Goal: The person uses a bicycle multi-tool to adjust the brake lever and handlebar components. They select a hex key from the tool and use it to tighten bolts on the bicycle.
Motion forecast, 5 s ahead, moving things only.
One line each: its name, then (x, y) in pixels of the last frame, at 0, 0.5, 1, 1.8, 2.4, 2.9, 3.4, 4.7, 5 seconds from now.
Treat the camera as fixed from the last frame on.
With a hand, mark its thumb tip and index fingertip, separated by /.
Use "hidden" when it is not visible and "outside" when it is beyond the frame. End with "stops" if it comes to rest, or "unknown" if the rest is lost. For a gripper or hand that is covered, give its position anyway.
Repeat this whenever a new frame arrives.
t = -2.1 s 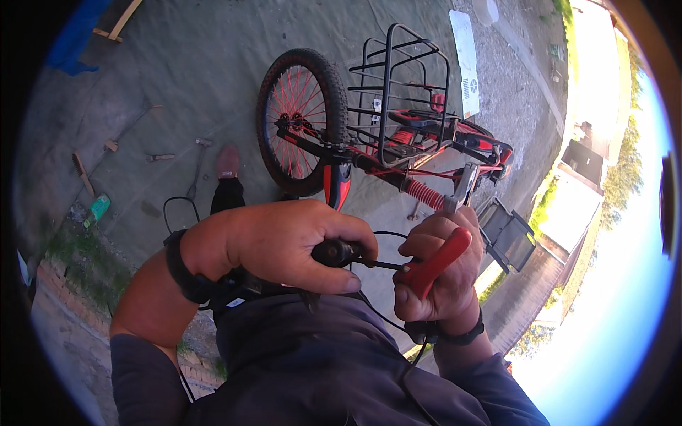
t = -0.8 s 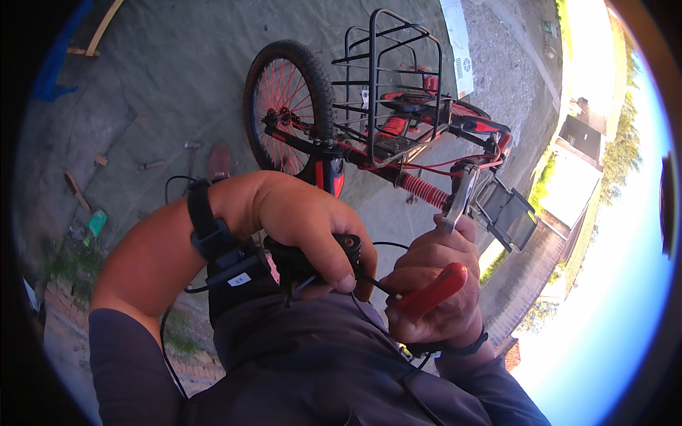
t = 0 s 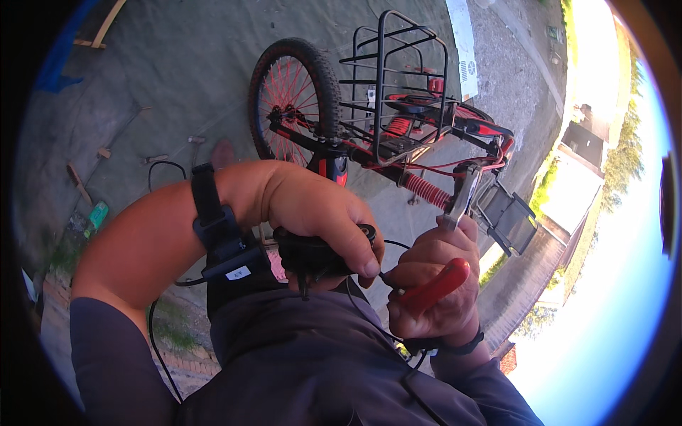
black folding bicycle multi-tool: (317, 256) (315, 268) (339, 252) (342, 248) (338, 246) (316, 247) (288, 223) (239, 263) (419, 283)
red and black bicycle with front basket: (382, 158) (378, 160) (380, 161) (383, 167) (382, 170) (477, 197) (506, 234) (503, 213) (502, 215)
left hand: (365, 276)/(355, 285) (362, 282)/(359, 288) (360, 285)/(367, 281) (357, 276)/(371, 263) (358, 270)/(370, 255) (342, 252)/(363, 238) (312, 215)/(315, 200) (228, 255)/(233, 221) (430, 291)/(431, 270)
right hand: (390, 293)/(394, 278) (389, 296)/(395, 277) (383, 299)/(395, 277) (383, 289)/(397, 276) (383, 286)/(397, 271) (369, 265)/(379, 243) (345, 265)/(368, 228) (419, 224)/(425, 207) (421, 327)/(392, 248)

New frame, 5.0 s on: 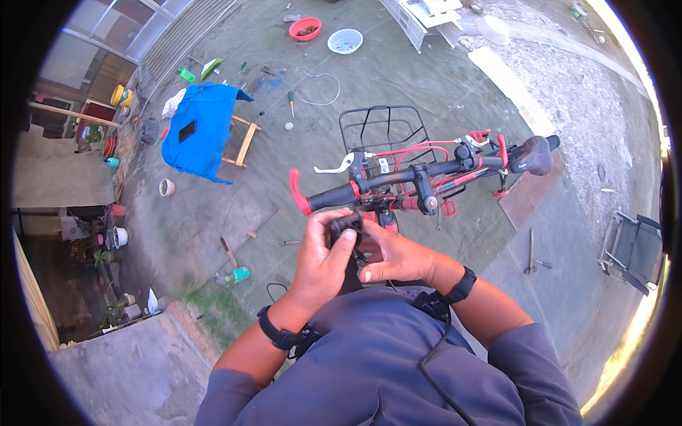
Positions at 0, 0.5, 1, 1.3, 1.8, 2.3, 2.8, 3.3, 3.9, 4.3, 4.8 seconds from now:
black folding bicycle multi-tool: (345, 231) (399, 255) (428, 240) (442, 230) (447, 227) (444, 232) (440, 230) (443, 225) (445, 225) (442, 226) (440, 228)
left hand: (350, 234)/(345, 218) (367, 223)/(361, 199) (347, 214)/(331, 204) (354, 207)/(333, 203) (367, 190)/(337, 201) (366, 186)/(339, 198) (367, 186)/(339, 197) (367, 175)/(344, 171) (361, 172)/(341, 167) (366, 172)/(340, 153) (371, 175)/(342, 152)
right hand: (359, 275)/(348, 224) (385, 273)/(380, 246) (417, 258)/(410, 232) (430, 248)/(421, 223) (437, 247)/(428, 222) (434, 252)/(427, 227) (431, 249)/(422, 225) (433, 246)/(424, 221) (437, 246)/(428, 219) (434, 247)/(425, 221) (431, 248)/(422, 223)

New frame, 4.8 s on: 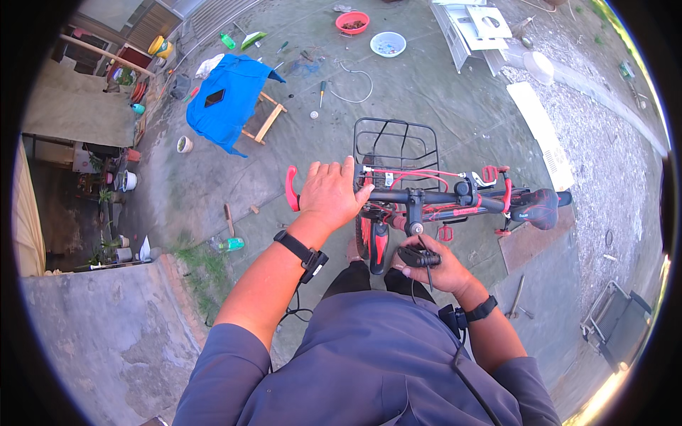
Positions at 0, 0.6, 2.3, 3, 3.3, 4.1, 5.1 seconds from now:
left hand: (367, 187)/(345, 159) (366, 186)/(346, 159) (329, 203)/(330, 199) (334, 204)/(330, 197) (334, 203)/(330, 197) (339, 204)/(341, 182) (338, 189)/(340, 160)

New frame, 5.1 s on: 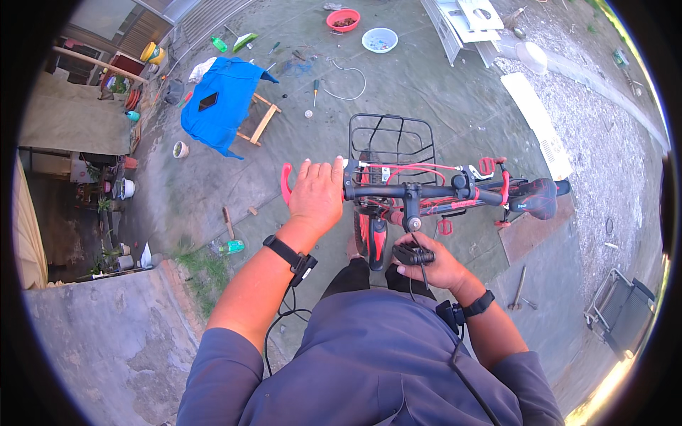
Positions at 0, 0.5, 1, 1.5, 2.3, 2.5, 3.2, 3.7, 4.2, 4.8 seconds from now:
black folding bicycle multi-tool: (413, 253) (415, 253) (413, 262) (379, 251) (353, 253) (360, 244) (376, 226) (374, 225) (375, 224) (372, 238)
left hand: (336, 187)/(337, 158) (344, 225)/(341, 198) (345, 241)/(345, 237) (290, 198)/(295, 195) (300, 205)/(299, 197) (300, 209)/(299, 198) (321, 208)/(338, 194) (334, 211)/(341, 195) (331, 207)/(342, 195) (330, 237)/(353, 240)
right hand: (399, 270)/(399, 246) (401, 270)/(400, 245) (399, 280)/(397, 256) (365, 269)/(363, 232) (346, 267)/(339, 223) (349, 260)/(345, 216) (362, 240)/(360, 204) (360, 240)/(359, 203) (361, 238)/(360, 202) (364, 255)/(371, 212)

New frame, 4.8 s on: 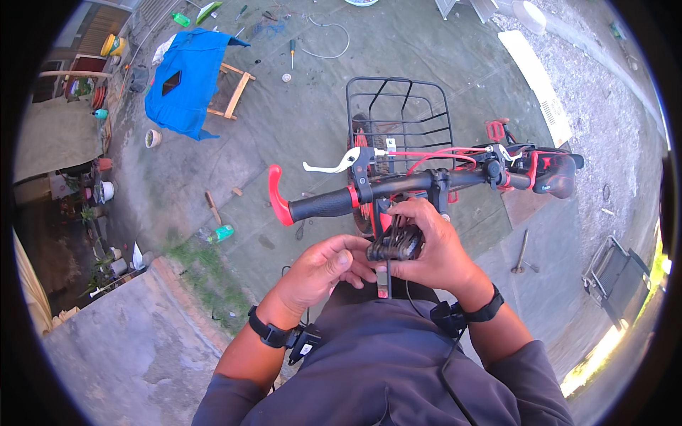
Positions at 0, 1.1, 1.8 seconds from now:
black folding bicycle multi-tool: (395, 244) (387, 256) (390, 268)
left hand: (346, 252)/(368, 242) (380, 286)/(381, 241) (377, 265)/(378, 251)
right hand: (386, 263)/(392, 211) (391, 261)/(392, 227) (396, 267)/(398, 244)

